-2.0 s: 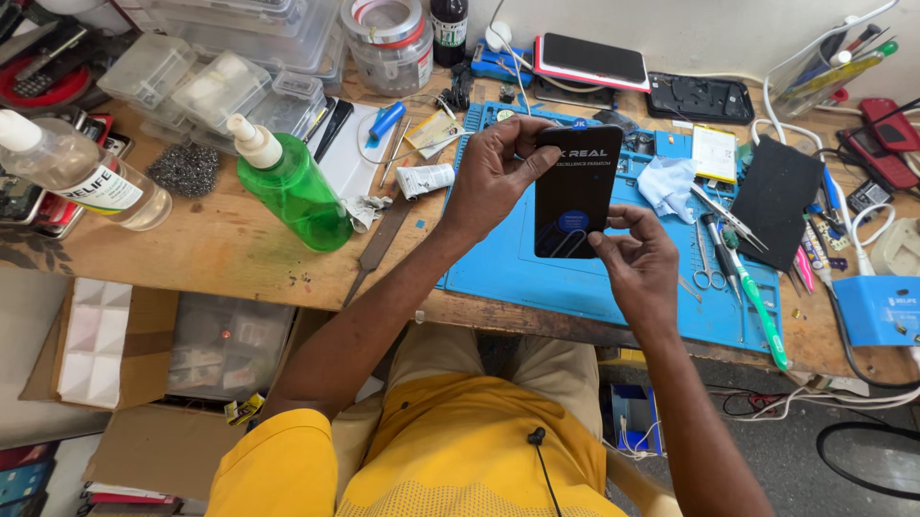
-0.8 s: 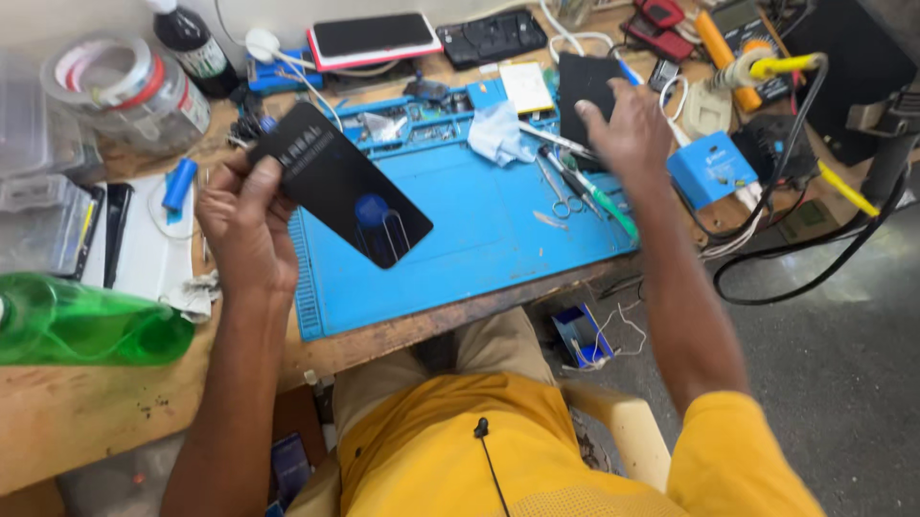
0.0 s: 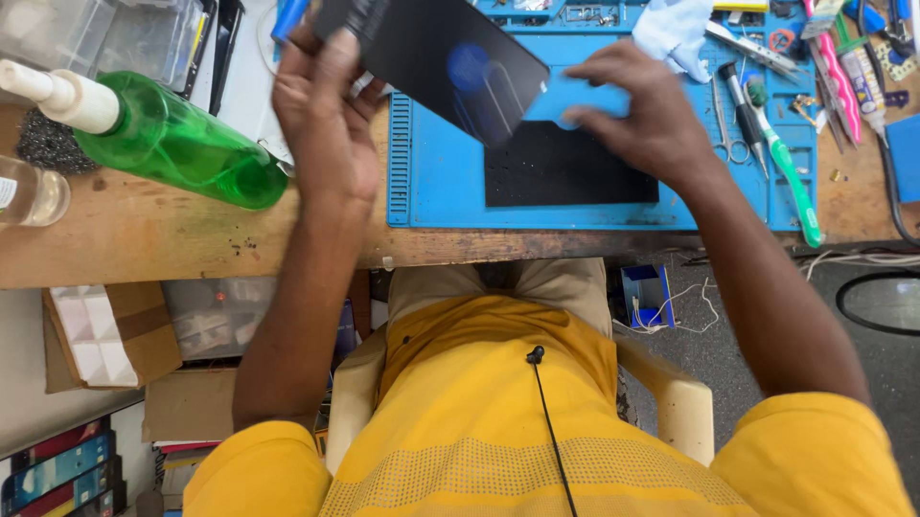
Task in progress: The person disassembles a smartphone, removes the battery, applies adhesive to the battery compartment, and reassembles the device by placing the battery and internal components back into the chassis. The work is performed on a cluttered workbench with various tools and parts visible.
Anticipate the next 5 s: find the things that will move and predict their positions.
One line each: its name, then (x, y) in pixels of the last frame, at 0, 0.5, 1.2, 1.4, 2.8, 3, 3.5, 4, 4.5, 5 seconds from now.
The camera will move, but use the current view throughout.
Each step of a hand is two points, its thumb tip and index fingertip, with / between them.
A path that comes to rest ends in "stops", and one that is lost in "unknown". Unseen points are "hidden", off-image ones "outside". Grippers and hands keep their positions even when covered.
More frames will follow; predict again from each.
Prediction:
smartphone chassis with black screen: (434, 57) (528, 83) (688, 69) (725, 137) hidden hidden hidden (751, 105) (897, 74) (674, 93)
black rectangular sheet: (569, 167) (569, 167) (588, 164) (590, 159) hidden hidden hidden hidden (327, 27) (327, 27)
flat purple screen packet: (345, 330) (345, 330) (345, 330) (345, 330) (345, 330) (345, 330) (335, 318) (346, 309) (381, 276) (569, 176)
left hand: (346, 47)/(333, 23) (474, 80)/(459, 44) (551, 166)/(544, 80) (553, 169)/(552, 114) (309, 327)/(310, 323) (333, 328)/(337, 313) (359, 320)/(343, 311) (343, 309)/(333, 299) (351, 325)/(368, 306) (455, 111)/(457, 60)
right hand: (571, 110)/(568, 69) (594, 128)/(594, 101) (694, 146)/(687, 109) (722, 156)/(724, 122) (674, 243)/(693, 228) (656, 259)/(674, 243) unknown

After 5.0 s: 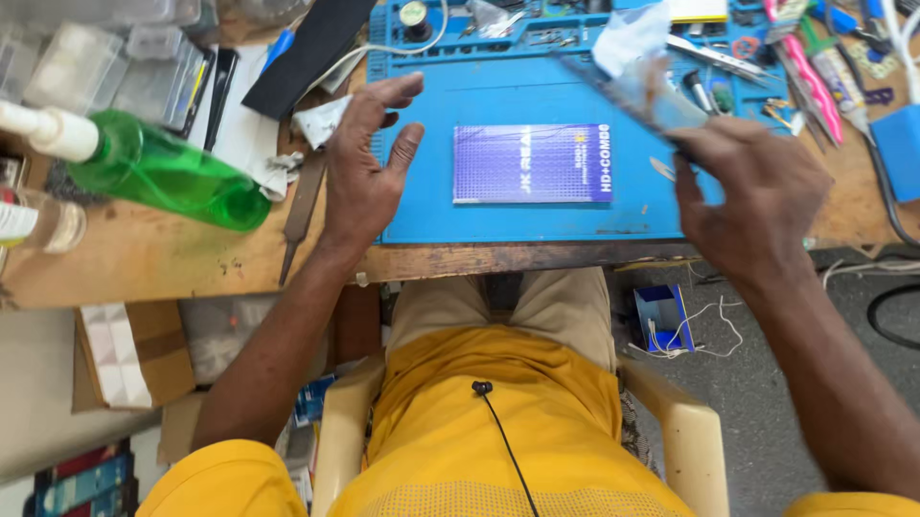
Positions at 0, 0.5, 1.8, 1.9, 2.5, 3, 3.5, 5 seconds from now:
smartphone chassis with black screen: (640, 103) (538, 155) (534, 169) (532, 167) (546, 167) stops
left hand: (424, 133)/(422, 85) (483, 195)/(472, 123) (488, 205)/(490, 140) (489, 203)/(490, 132) (546, 197)/(554, 154) (522, 212)/(531, 144) (503, 163)/(520, 140) (504, 211)/(520, 165)
right hand: (675, 159)/(688, 140) (611, 187)/(567, 176) (564, 211)/(552, 116) (569, 211)/(559, 111) (619, 168)/(617, 138) (625, 158)/(633, 125) (585, 168)/(578, 151) (566, 160)/(572, 152)

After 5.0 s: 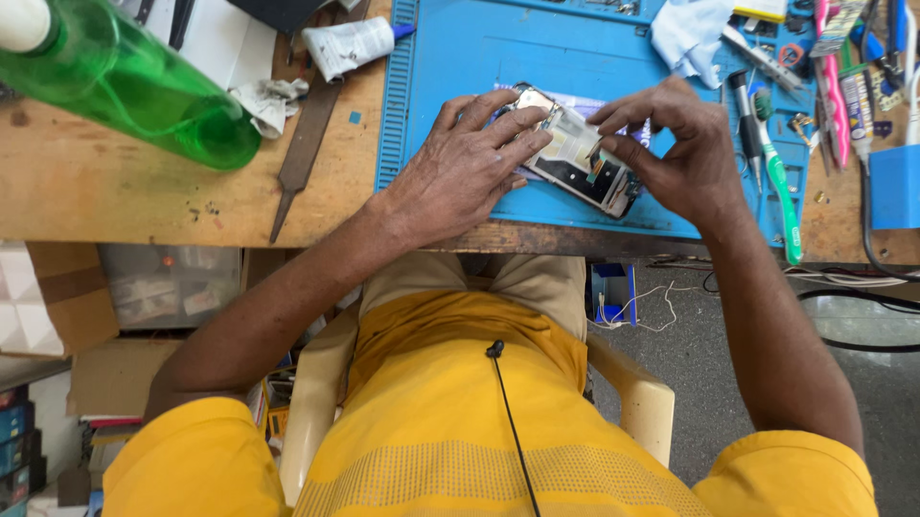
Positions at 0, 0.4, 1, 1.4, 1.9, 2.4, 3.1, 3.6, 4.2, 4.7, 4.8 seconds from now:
left hand: (520, 183)/(547, 136) (541, 121)/(587, 116) (532, 123)/(559, 112) (535, 106)/(561, 108) (543, 110)/(562, 107) (555, 116)/(582, 89) (540, 137)/(543, 125) (548, 124)/(554, 117) stops
right hand: (595, 140)/(605, 133) (606, 137)/(612, 133) (565, 159)/(564, 137) (578, 162)/(553, 143) (587, 165)/(553, 142) (629, 158)/(695, 93) (609, 159)/(651, 109) (581, 166)/(551, 142) stops

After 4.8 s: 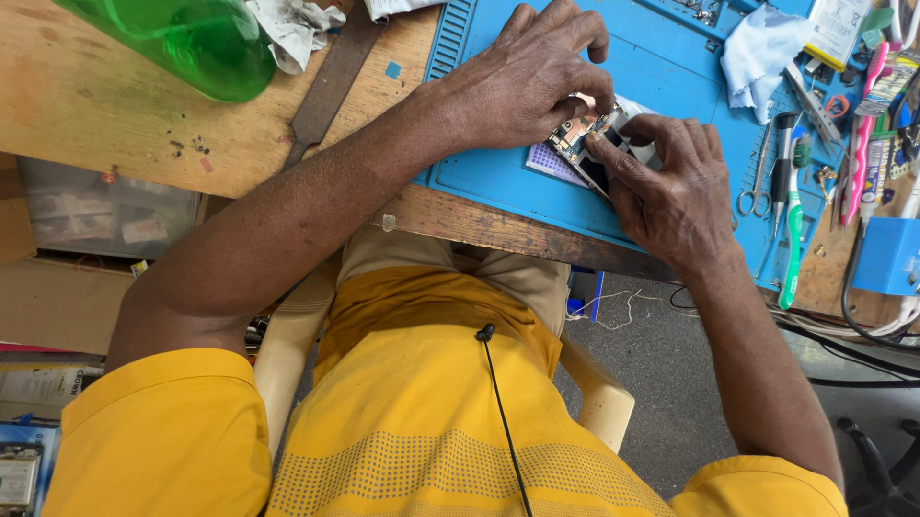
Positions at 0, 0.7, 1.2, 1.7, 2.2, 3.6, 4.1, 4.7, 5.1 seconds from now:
smartphone chassis with black screen: (597, 151) (597, 155) (597, 152) (614, 159) (606, 151) stops
left hand: (591, 119)/(592, 115) (575, 116)/(590, 120) (582, 119)/(593, 119) (582, 109)/(592, 118) (585, 105)/(589, 116) (583, 113)/(590, 117) (573, 121)/(605, 103) (553, 156)/(592, 103) (562, 183)/(594, 136)
right hand: (613, 171)/(588, 141) (600, 160)/(591, 140) (595, 169)/(594, 150) (636, 151)/(627, 122) (622, 154)/(608, 128) (619, 164)/(608, 132) (644, 145)/(657, 109) (619, 126)/(608, 112) (616, 126)/(609, 111)

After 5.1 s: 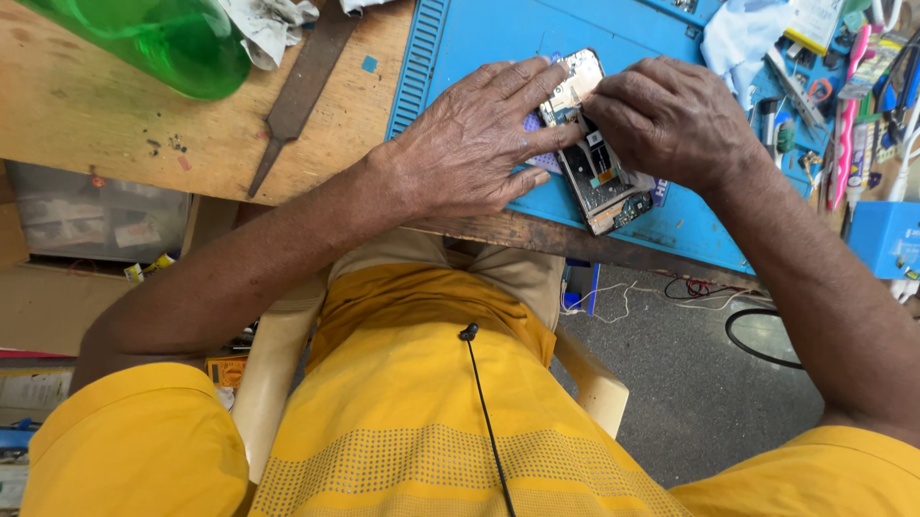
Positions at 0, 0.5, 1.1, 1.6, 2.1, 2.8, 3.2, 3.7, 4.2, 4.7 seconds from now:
smartphone chassis with black screen: (595, 142) (594, 137) (592, 137) (583, 138) (583, 141) (584, 147) (559, 129) (557, 127) (552, 129) (549, 128)
left hand: (547, 174)/(576, 127) (543, 166)/(574, 108) (521, 154)/(562, 102) (593, 385)/(665, 357) (546, 233)/(584, 178) (535, 211)/(647, 130) (553, 196)/(635, 138) (536, 197)/(615, 146) (538, 199)/(609, 134) (542, 199)/(611, 136)
right hand: (601, 117)/(592, 101) (580, 211)/(604, 160) (558, 223)/(586, 145) (619, 181)/(621, 141) (625, 163)/(640, 122) (614, 217)/(637, 195) (647, 169)/(654, 143) (641, 169)/(650, 144) (628, 174)/(625, 144) (628, 175)/(617, 143)

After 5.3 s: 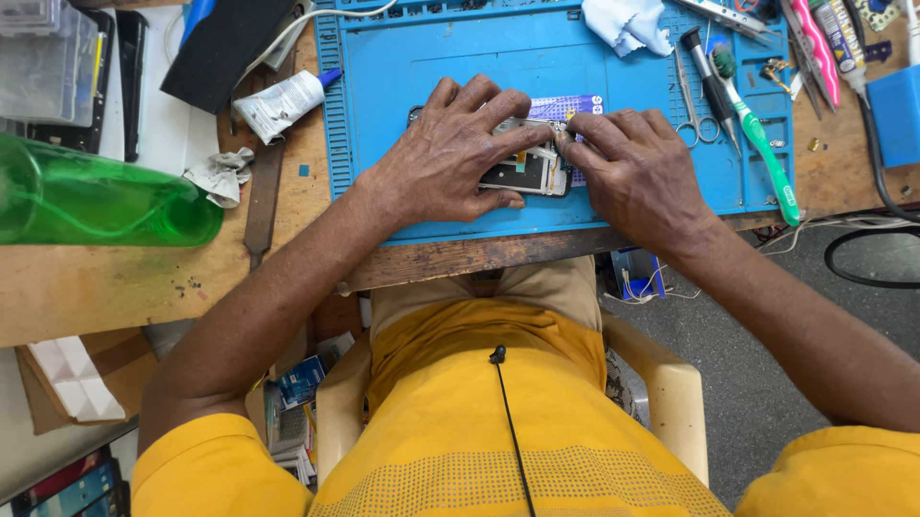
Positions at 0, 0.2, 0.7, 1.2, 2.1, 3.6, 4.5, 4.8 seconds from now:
smartphone chassis with black screen: (492, 151) (498, 151) (542, 108) (579, 92) (575, 110) (527, 138) (521, 147) (521, 149)
left hand: (514, 211)/(550, 130) (514, 205)/(544, 96) (549, 71)/(545, 22) (568, 61)/(581, 33) (567, 87)/(576, 59) (585, 87)/(584, 77) (449, 142)/(472, 88) (482, 180)/(483, 124)
right hand: (589, 156)/(566, 139) (611, 135)/(590, 107) (627, 60)/(633, 11) (603, 24)/outside (598, 25)/outside (649, 86)/(637, 65) (592, 144)/(585, 121) (511, 126)/(511, 125)

